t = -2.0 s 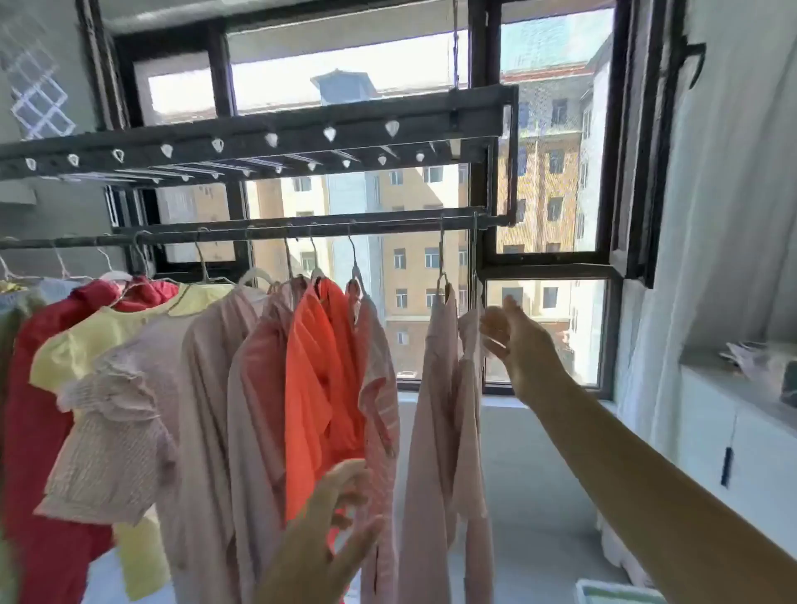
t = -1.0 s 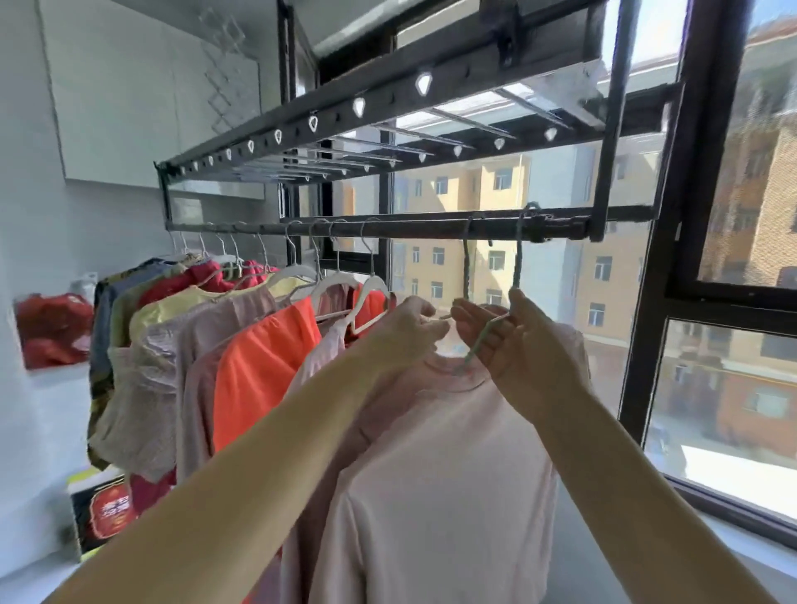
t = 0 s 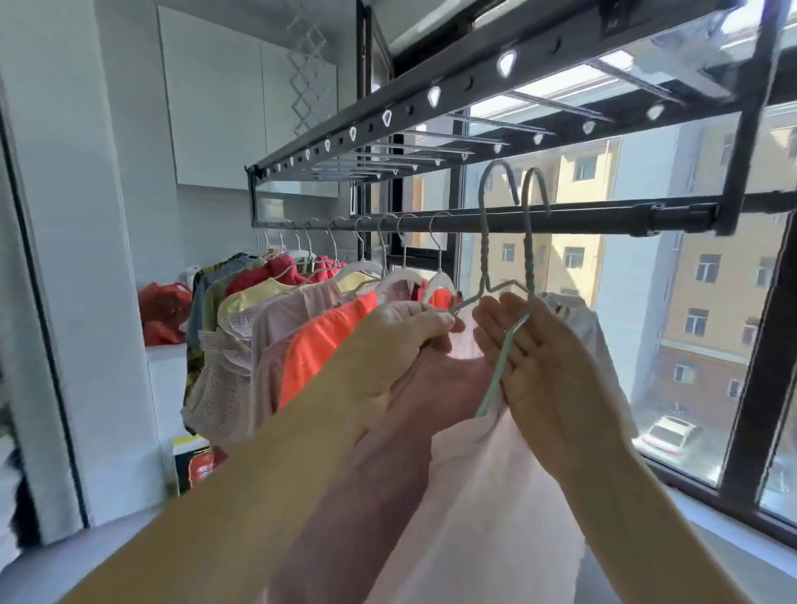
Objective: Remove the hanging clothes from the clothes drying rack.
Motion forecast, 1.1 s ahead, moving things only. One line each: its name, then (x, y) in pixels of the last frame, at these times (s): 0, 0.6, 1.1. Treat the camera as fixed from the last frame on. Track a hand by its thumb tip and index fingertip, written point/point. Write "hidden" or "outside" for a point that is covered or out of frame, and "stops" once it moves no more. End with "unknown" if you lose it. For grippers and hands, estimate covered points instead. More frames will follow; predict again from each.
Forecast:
bunch of clothes on hangers: (455, 479) (388, 434) (378, 409)
left hand: (453, 319)/(462, 336) (406, 290)/(398, 291) (390, 306)/(398, 307)
right hand: (531, 305)/(494, 294) (456, 308)/(431, 309) (439, 273)/(428, 285)

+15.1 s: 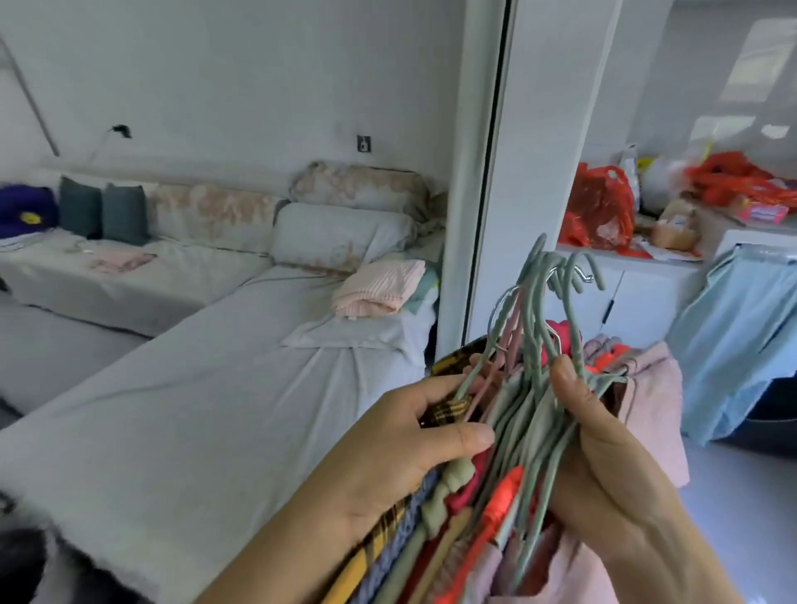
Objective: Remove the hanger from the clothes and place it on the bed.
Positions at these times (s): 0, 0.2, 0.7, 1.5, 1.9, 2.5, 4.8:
bunch of clothes on hangers: (498, 486) outside outside outside outside outside (231, 234)
yellow plaid shirt: (380, 529) outside outside outside outside outside (227, 226)
blue knit top: (398, 542) outside outside outside outside outside (256, 223)
pink wire hanger: (498, 361) (280, 438) outside outside outside outside (253, 233)
left hand: (501, 442)/(511, 402) (229, 560)/(261, 506) outside outside outside outside (234, 227)/(250, 228)
right hand: (549, 353)/(473, 350) (273, 476)/(187, 475) outside outside outside outside (254, 216)/(252, 234)

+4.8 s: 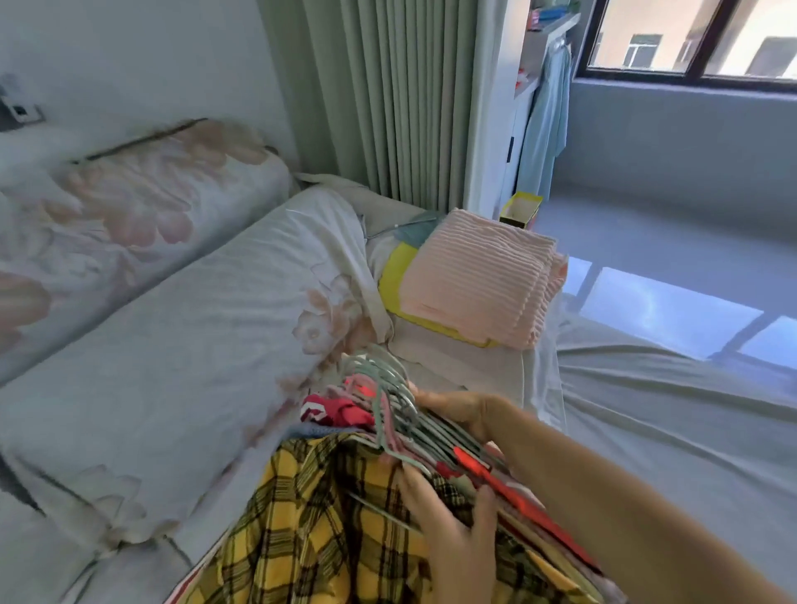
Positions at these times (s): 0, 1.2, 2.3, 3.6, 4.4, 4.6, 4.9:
bunch of clothes on hangers: (436, 498) (457, 444) (473, 470) stops
yellow plaid shirt: (342, 536) (427, 490) outside outside outside outside (537, 563)
green wire hanger: (405, 467) (448, 413) outside (758, 512) outside outside (726, 518)
blue knit top: (311, 432) (434, 481) stops
pink wire hanger: (389, 436) (459, 401) stops
left hand: (481, 452)/(403, 428) (414, 418)/(405, 411) (439, 580)/outside outside outside outside/(571, 570) (567, 581)/(552, 544)
right hand: (396, 389)/(397, 438) (521, 454)/(515, 433) outside outside outside outside outside

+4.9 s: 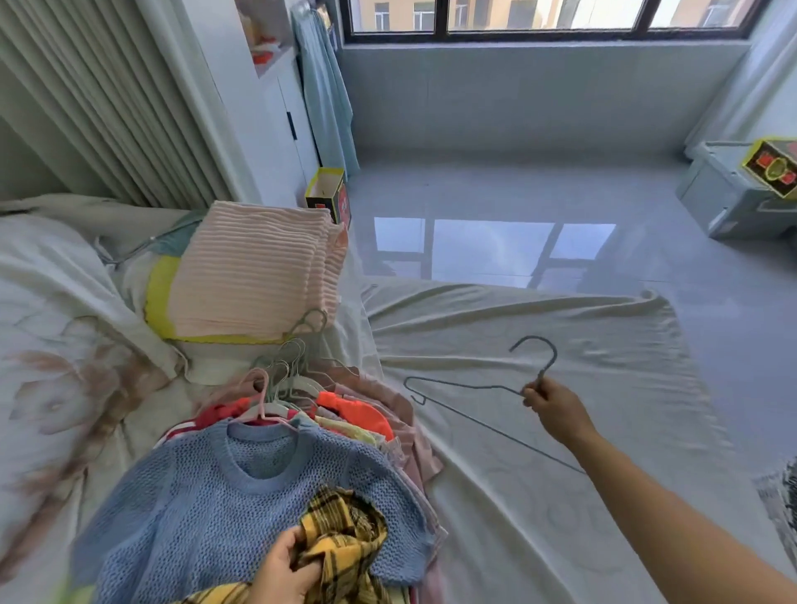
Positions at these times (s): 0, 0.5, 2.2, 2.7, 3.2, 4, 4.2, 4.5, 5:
yellow plaid shirt: (336, 554) (376, 530) outside (48, 564) (22, 571) stops
green wire hanger: (517, 411) (487, 325) stops
blue knit top: (237, 517) (237, 517) (237, 517) (237, 517) (236, 543) outside outside outside outside
pink wire hanger: (263, 412) (263, 412) (263, 412) (263, 412) (263, 412) (395, 460) (456, 464) (642, 506) (494, 353)
left hand: (337, 571)/(330, 536) (352, 559)/(354, 528) outside (123, 582)/(97, 548) outside (249, 507)/(260, 470) (251, 482)/(258, 494) (271, 506)/(292, 504) outside/(460, 472)
right hand: (527, 390)/(524, 395) (466, 404)/(465, 404) (186, 426)/(187, 416) (271, 437)/(271, 439) (312, 467)/(301, 471) (359, 537)/(357, 473) (464, 513)/(465, 536) (697, 548)/(682, 560) (599, 439)/(567, 444)

